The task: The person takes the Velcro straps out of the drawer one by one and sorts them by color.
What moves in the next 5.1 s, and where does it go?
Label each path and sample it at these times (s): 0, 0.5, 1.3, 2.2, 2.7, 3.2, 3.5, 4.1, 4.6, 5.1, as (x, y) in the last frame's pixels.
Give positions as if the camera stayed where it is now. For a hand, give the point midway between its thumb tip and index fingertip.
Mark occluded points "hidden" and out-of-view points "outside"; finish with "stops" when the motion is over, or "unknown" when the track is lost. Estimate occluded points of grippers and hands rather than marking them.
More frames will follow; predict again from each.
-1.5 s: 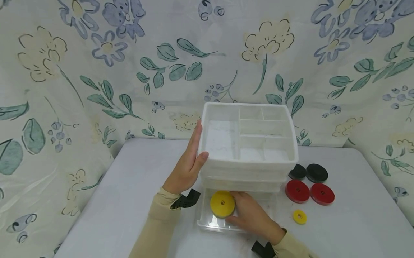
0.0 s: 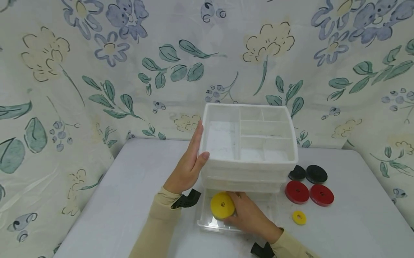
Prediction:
large yellow Velcro roll: (223, 206) (223, 208) (227, 208) (235, 211) (245, 211) (255, 213) (262, 213) (277, 212) (291, 211) (305, 211)
right hand: (213, 203) (212, 207) (216, 208) (224, 212) (233, 212) (243, 211) (250, 212) (266, 213) (280, 211) (293, 212)

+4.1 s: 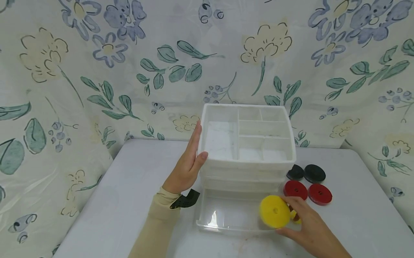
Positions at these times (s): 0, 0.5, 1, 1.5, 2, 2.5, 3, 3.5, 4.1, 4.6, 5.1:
large yellow Velcro roll: (275, 211) (290, 210) (303, 210) (310, 212) (318, 214) (322, 216) (323, 218) stops
right hand: (264, 212) (279, 211) (292, 211) (300, 214) (307, 217) (312, 219) (312, 221) (314, 221) (317, 223) (314, 215) (296, 210)

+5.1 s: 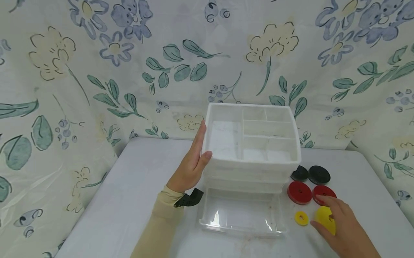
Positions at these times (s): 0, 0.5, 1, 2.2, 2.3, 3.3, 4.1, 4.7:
clear plastic drawer: (242, 212) (242, 212) (242, 212) (242, 212) (242, 212) (242, 207) (242, 201) (243, 197)
right hand: (301, 211) (281, 216) (261, 220) (243, 238) (243, 238) (242, 228) (242, 217) (242, 211)

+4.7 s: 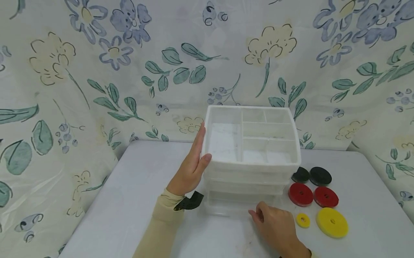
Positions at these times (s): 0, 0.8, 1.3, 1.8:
right hand: (242, 213) (242, 204) (242, 201) (242, 199)

